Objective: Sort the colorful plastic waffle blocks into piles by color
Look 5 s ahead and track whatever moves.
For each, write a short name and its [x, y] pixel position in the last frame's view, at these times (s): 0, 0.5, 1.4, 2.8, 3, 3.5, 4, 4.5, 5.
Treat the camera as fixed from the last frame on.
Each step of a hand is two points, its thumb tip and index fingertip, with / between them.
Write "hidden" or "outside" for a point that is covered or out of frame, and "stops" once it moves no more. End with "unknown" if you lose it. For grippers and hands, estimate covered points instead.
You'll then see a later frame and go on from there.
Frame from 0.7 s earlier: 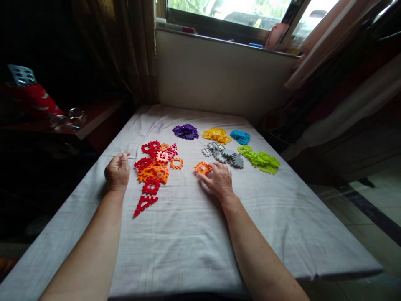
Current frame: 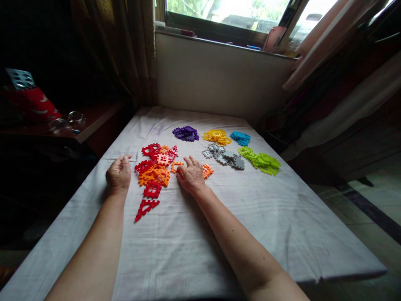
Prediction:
orange square frame block: [177, 168] [216, 171] [217, 175] stops
orange triangle block: hidden hidden [168, 173] [193, 164] [197, 166] [196, 167] [196, 167] [196, 167] hidden
orange square frame block: hidden hidden [162, 179] [162, 179] [162, 179] [166, 180] [205, 168] [204, 169] hidden
orange square window block: hidden hidden hidden [151, 175] [151, 175] [151, 175] [151, 175] [148, 175] [199, 165]
left hand: [125, 158]/[129, 157] [127, 157]/[130, 157] [146, 162]/[147, 162] [157, 193]/[150, 164] [154, 191]/[144, 163] [146, 174]/[134, 160] [138, 170]/[132, 164] [137, 168]/[131, 163] [150, 173]/[146, 169]
right hand: [178, 173]/[177, 171] [215, 173]/[215, 172] [170, 177]/[171, 169] [196, 169]/[195, 169] [199, 169]/[199, 169] [167, 186]/[168, 179] [201, 171]/[204, 166] [153, 180]/[156, 176] [202, 171]/[205, 166]

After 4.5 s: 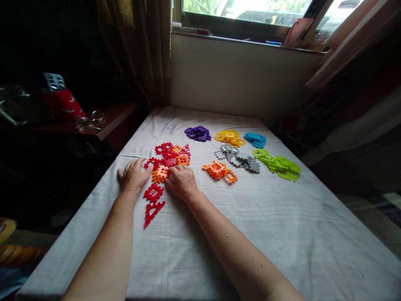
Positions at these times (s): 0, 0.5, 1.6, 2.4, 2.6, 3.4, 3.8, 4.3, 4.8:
orange square window block: [160, 173] [212, 165] [217, 167] hidden hidden hidden hidden hidden hidden
orange square window block: hidden [162, 175] [195, 180] [219, 172] hidden hidden hidden hidden hidden
orange square window block: [183, 160] [183, 160] [183, 160] [183, 160] [183, 160] [181, 159] [224, 165] hidden hidden
left hand: [150, 166]/[145, 160] [162, 171]/[159, 167] [193, 191]/[192, 171] [165, 162]/[163, 154] [142, 156]/[144, 153] [137, 155]/[139, 154] stops
right hand: [166, 179]/[168, 174] [215, 172]/[218, 167] [201, 178]/[199, 172] [221, 172]/[216, 168] [194, 171]/[190, 162] [177, 165]/[182, 159] [220, 166]/[222, 159] [227, 167]/[228, 162] [177, 150]/[177, 148]

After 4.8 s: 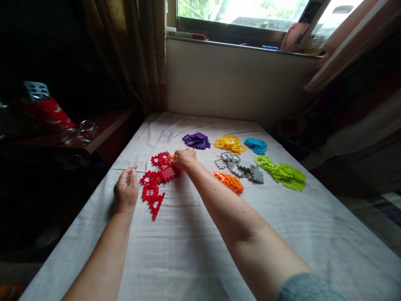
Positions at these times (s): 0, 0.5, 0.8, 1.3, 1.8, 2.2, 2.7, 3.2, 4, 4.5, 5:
orange waffle block: [175, 158] [184, 155] [221, 172] hidden hidden hidden hidden hidden hidden hidden hidden
red square window block: hidden [192, 172] [192, 172] [192, 172] [192, 172] [192, 172] [192, 172] [192, 172] [192, 172] [201, 180] [202, 163]
red triangle block: [155, 205] [155, 205] [155, 205] [155, 205] [155, 205] [155, 205] [155, 205] [158, 211] [162, 229] stops
pile of orange blocks: [229, 181] [229, 181] [229, 181] [234, 192] [263, 206] [279, 205] stops
left hand: [134, 171]/[136, 168] [133, 170]/[136, 168] [135, 170]/[136, 167] [135, 171]/[135, 168] [137, 172]/[136, 168] [138, 173]/[137, 167] [138, 173]/[137, 167] [165, 181]/[159, 172] [156, 176]/[152, 166] [162, 179]/[163, 176] [156, 178]/[156, 172]
right hand: [175, 161]/[176, 158] [187, 152]/[184, 150] [224, 166]/[219, 164] [204, 187]/[208, 181] [241, 196]/[241, 191] [258, 195]/[258, 189] [284, 188]/[279, 185] [247, 181]/[243, 177] [158, 176]/[163, 168] [204, 187]/[201, 177] [202, 168]/[201, 162]

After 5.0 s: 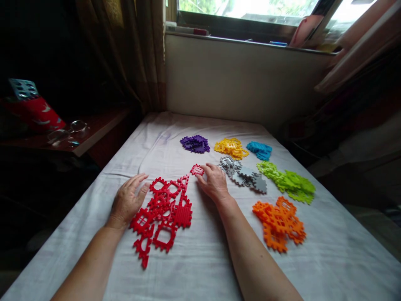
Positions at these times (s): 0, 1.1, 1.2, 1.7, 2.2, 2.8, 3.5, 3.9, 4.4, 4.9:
red triangle block: [184, 181] [201, 172] hidden hidden hidden hidden hidden hidden hidden hidden
red square frame block: [174, 189] [174, 189] [174, 189] [186, 173] [188, 169] stops
red square frame block: [159, 186] [159, 186] [159, 186] [155, 191] [158, 191] [199, 172] hidden hidden hidden hidden
red solid square block: [183, 215] [183, 215] [183, 215] [183, 215] [183, 215] [183, 215] [184, 234] [198, 203] [205, 185] [205, 184]
left hand: [147, 186]/[148, 178] [154, 192]/[156, 186] [154, 192]/[155, 186] [152, 188]/[152, 184] [155, 186]/[154, 183] [152, 186]/[153, 184] [153, 272]/[163, 215] [166, 223]/[170, 202] [134, 185]/[135, 177] [136, 188]/[138, 181]
right hand: [198, 175]/[198, 168] [198, 175]/[195, 171] [184, 184]/[183, 181] [190, 173]/[189, 174] [172, 187]/[172, 185] [205, 169]/[204, 167] [185, 234]/[185, 209] [195, 203]/[201, 194] [200, 190]/[203, 182] [194, 208]/[193, 204]

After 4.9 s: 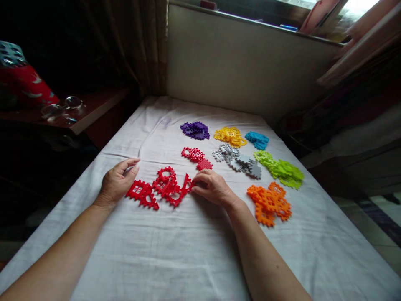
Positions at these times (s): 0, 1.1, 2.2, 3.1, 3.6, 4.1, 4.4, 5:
red triangle block: [187, 183] [187, 168] [187, 168] hidden hidden hidden hidden hidden
red square frame block: [175, 196] [168, 191] hidden hidden hidden hidden hidden hidden
red waffle block: [168, 189] hidden [175, 191] [197, 158] hidden hidden hidden hidden
red square round-hole block: [166, 174] [166, 174] [166, 174] [162, 173] [184, 156] hidden hidden hidden
red square window block: [160, 186] [160, 186] [160, 186] [160, 186] [160, 186] [161, 184] [166, 177] [187, 165]
red triangle block: [149, 200] [149, 200] [149, 200] [149, 200] [149, 200] [149, 200] [149, 200] [156, 191]
left hand: [137, 168]/[138, 161] [138, 169]/[140, 163] [139, 169]/[140, 163] [140, 170]/[142, 164] [139, 170]/[141, 164] [139, 171]/[141, 164] [142, 173]/[143, 164] [155, 198]/[155, 180]
right hand: [193, 188]/[192, 185] [162, 197]/[170, 181] [175, 199]/[179, 190] [164, 181]/[166, 171] [178, 164]/[182, 155] [165, 184]/[171, 172] [167, 180]/[171, 174] [184, 168]/[185, 166]

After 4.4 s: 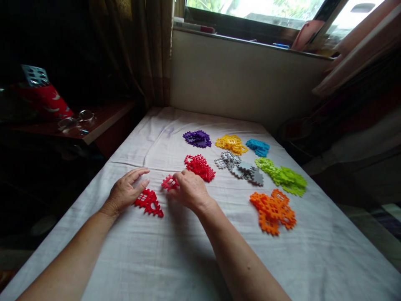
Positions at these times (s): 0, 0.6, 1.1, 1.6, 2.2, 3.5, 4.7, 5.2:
red square window block: [170, 184] [191, 173] hidden hidden hidden hidden hidden hidden
red triangle block: [154, 207] [161, 198] [184, 167] [191, 172] hidden hidden hidden hidden
red square window block: [143, 198] [149, 195] [144, 194] [154, 188] hidden hidden hidden hidden
pile of lime green blocks: [284, 177] [284, 177] [284, 177] [284, 177] [284, 177] [275, 175] [225, 192] [225, 192]
pile of purple blocks: [197, 138] [197, 138] [197, 138] [197, 138] [197, 138] [197, 138] [202, 140] [177, 143]
pile of yellow blocks: [231, 144] [231, 144] [231, 144] [231, 144] [231, 144] [231, 144] [217, 144] [194, 132]
pile of blue blocks: [258, 147] [258, 147] [258, 147] [258, 147] [258, 147] [258, 147] [235, 142] [201, 145]
left hand: [148, 180]/[148, 172] [160, 206]/[160, 188] [152, 204]/[149, 178] [157, 196]/[154, 179] [173, 173]/[168, 162] [157, 186]/[155, 179] [202, 142]/[197, 137] [175, 150]/[173, 145]
right hand: [171, 188]/[175, 181] [188, 175]/[189, 174] [188, 174]/[188, 173] [212, 163]/[213, 161] [272, 177]/[268, 173] [298, 168]/[295, 168] [234, 139]/[234, 137] [188, 147]/[187, 137]

